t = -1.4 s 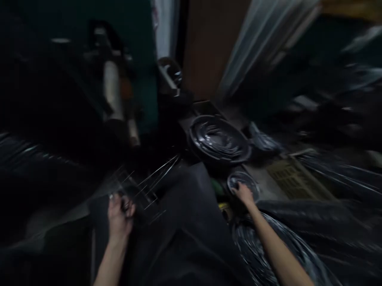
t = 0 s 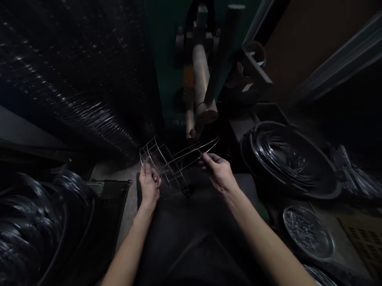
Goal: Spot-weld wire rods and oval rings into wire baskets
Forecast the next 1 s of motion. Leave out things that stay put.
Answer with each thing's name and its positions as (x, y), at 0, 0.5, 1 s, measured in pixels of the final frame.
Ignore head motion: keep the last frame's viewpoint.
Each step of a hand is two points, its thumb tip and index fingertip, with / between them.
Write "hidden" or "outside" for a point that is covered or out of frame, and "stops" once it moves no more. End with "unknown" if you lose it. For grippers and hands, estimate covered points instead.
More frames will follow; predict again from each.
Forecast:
left hand: (150, 162)/(151, 158) (160, 162)/(151, 157) (158, 157)/(150, 155)
right hand: (202, 154)/(204, 156) (200, 149)/(203, 153) (198, 144)/(204, 149)

